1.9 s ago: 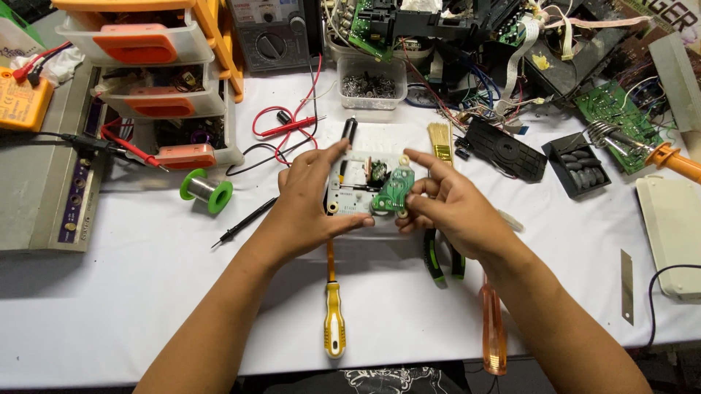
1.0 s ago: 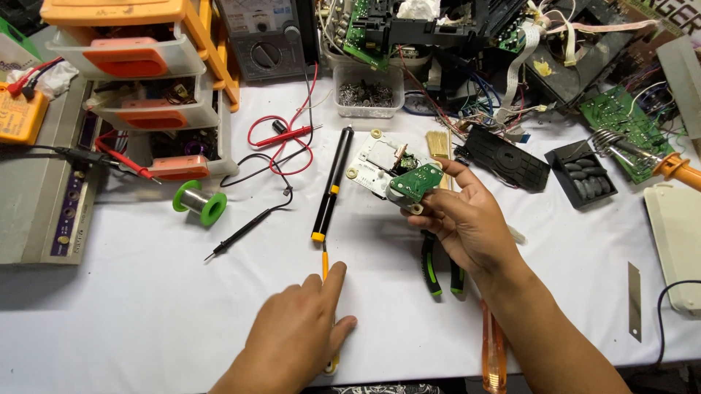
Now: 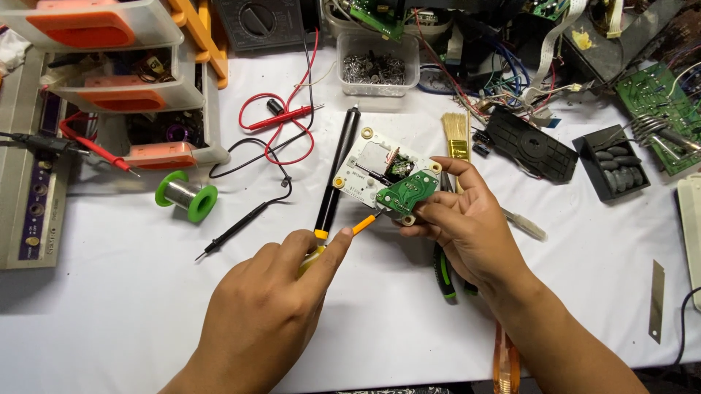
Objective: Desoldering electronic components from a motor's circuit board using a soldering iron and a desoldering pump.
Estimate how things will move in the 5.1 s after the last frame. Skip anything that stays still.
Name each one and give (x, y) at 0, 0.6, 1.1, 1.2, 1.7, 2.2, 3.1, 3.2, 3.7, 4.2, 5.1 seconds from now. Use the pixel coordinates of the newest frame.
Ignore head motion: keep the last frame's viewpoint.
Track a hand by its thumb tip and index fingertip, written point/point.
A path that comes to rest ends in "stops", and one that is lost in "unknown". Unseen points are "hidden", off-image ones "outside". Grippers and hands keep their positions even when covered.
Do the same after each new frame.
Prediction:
metal motor assembly with green circuit board: (387, 178) (385, 181) (383, 199) stops
yellow screwdriver: (319, 253) (319, 256) (312, 266) (316, 266) (321, 265) (324, 265) (330, 271) (331, 268) (339, 268) (338, 265) (342, 263)
orange soldering iron: (692, 147) (692, 147) (692, 147) (692, 147) (692, 147) (692, 147) (688, 201) (687, 208) (684, 250) (517, 260) (517, 255)
black and yellow desoldering pump: (337, 173) (337, 173) (337, 173) (337, 173) (337, 173) (337, 173) (337, 173) (344, 167) (346, 158) stops
left hand: (306, 269)/(344, 232) (316, 277)/(345, 234) (307, 284)/(337, 247) (309, 282)/(340, 247) (321, 279)/(347, 247) (323, 277)/(345, 246) (349, 262)/(341, 259) (353, 258)/(339, 256) (364, 256)/(353, 243) stops
right hand: (419, 206)/(432, 165) (412, 210)/(427, 172) (408, 230)/(421, 193) (412, 234)/(426, 195) (472, 249)/(472, 194) outside unknown

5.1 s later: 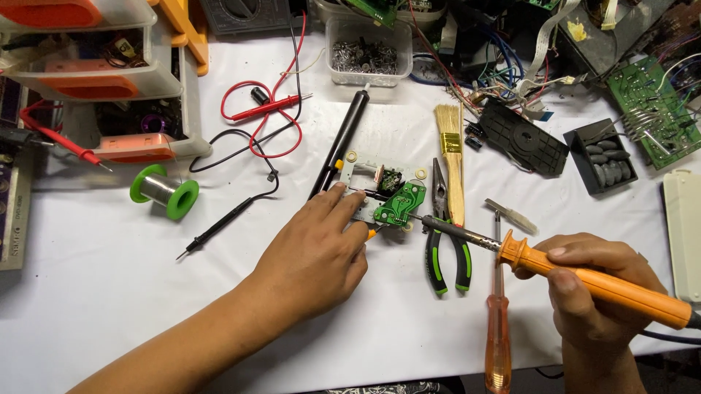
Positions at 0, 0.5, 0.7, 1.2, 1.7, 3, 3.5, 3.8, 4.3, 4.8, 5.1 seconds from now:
metal motor assembly with green circuit board: (382, 195) (384, 193) (384, 193) (384, 193) (382, 193) (381, 179) stops
yellow screwdriver: (336, 262) (335, 259) (337, 261) (343, 266) (348, 279) (346, 274) (342, 269) (338, 266) stops
orange soldering iron: (515, 253) (529, 252) (543, 252) (512, 172) (443, 182) (446, 172) (447, 172) (453, 165) (545, 193) (481, 254) (463, 248)
left hand: (360, 248)/(352, 241) (354, 244)/(346, 248) (362, 252)/(342, 258) (346, 264)/(341, 269) (358, 286)/(366, 254) (362, 270)/(367, 222) (364, 241)/(360, 230) (364, 237)/(361, 222) (361, 235)/(353, 222) stops
right hand: (555, 269)/(556, 255) (563, 272)/(566, 259) (580, 273)/(580, 261) (483, 231)/(487, 223) (432, 231)/(431, 222) (428, 218)/(437, 212) (429, 212)/(430, 214) (437, 206)/(435, 205) (578, 250)/(573, 209) (503, 266)/(509, 258) (488, 265)/(495, 257)

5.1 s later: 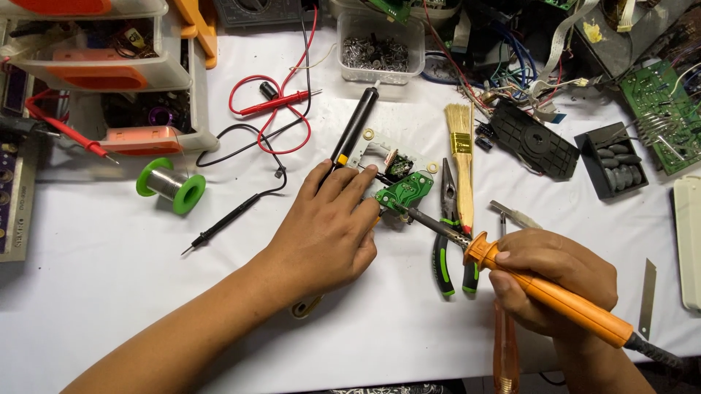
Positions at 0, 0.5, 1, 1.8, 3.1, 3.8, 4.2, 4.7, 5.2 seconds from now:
metal motor assembly with green circuit board: (391, 181) (392, 181) (392, 180) (390, 182) (385, 187) (387, 189) (390, 188) (377, 192) (379, 193)
yellow screwdriver: (343, 262) (344, 260) (345, 260) (347, 262) (346, 279) (354, 277) stops
orange soldering iron: (481, 251) (479, 249) (520, 248) (555, 244) outside outside stops
left hand: (364, 232)/(359, 219) (365, 234)/(361, 218) (367, 233)/(362, 219) (369, 233)/(361, 221) (355, 279)/(387, 271) (419, 239)/(406, 182) (412, 219)/(395, 201) (388, 233)/(391, 200) (388, 230)/(389, 200)
right hand: (496, 267)/(504, 259) (496, 265)/(502, 257) (544, 268)/(553, 255) (584, 264)/(592, 249) outside outside (627, 235)/(642, 230) (417, 232)/(412, 200) (410, 227)/(406, 203)

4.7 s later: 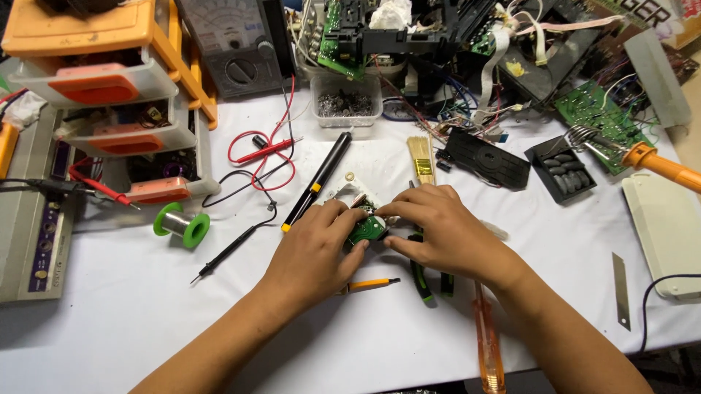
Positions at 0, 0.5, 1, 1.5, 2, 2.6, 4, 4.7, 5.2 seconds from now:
yellow screwdriver: (338, 289) (338, 289) (338, 289) (338, 289) (338, 289) (338, 289) (314, 270) (312, 261) (318, 260)
left hand: (363, 244)/(362, 217) (362, 242)/(361, 216) (360, 239)/(362, 214) (358, 239)/(365, 215) (360, 240)/(363, 214) (344, 229)/(351, 196) (305, 294)/(302, 281) (326, 268)/(342, 217) (334, 260)/(350, 212)
right hand: (388, 241)/(381, 215) (382, 239)/(376, 218) (379, 239)/(375, 219) (377, 241)/(376, 222) (376, 240)/(375, 219) (371, 231)/(375, 213) (369, 238)/(379, 223) (368, 239)/(377, 223) (383, 240)/(386, 212)

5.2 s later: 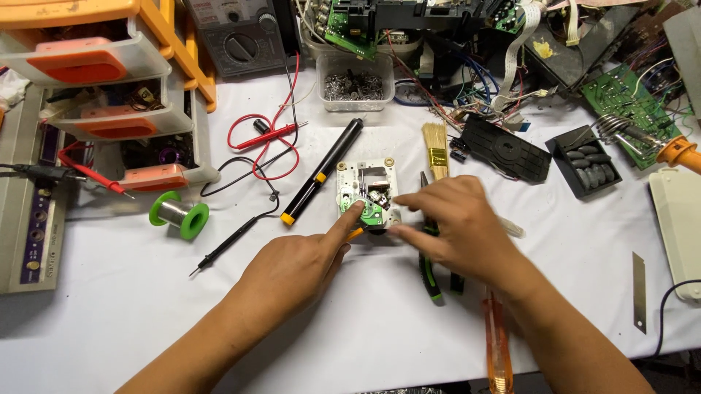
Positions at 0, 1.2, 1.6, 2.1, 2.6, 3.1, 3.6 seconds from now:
orange soldering iron: (676, 152) hidden (694, 204) (473, 265) (458, 262) (454, 263) (450, 265)

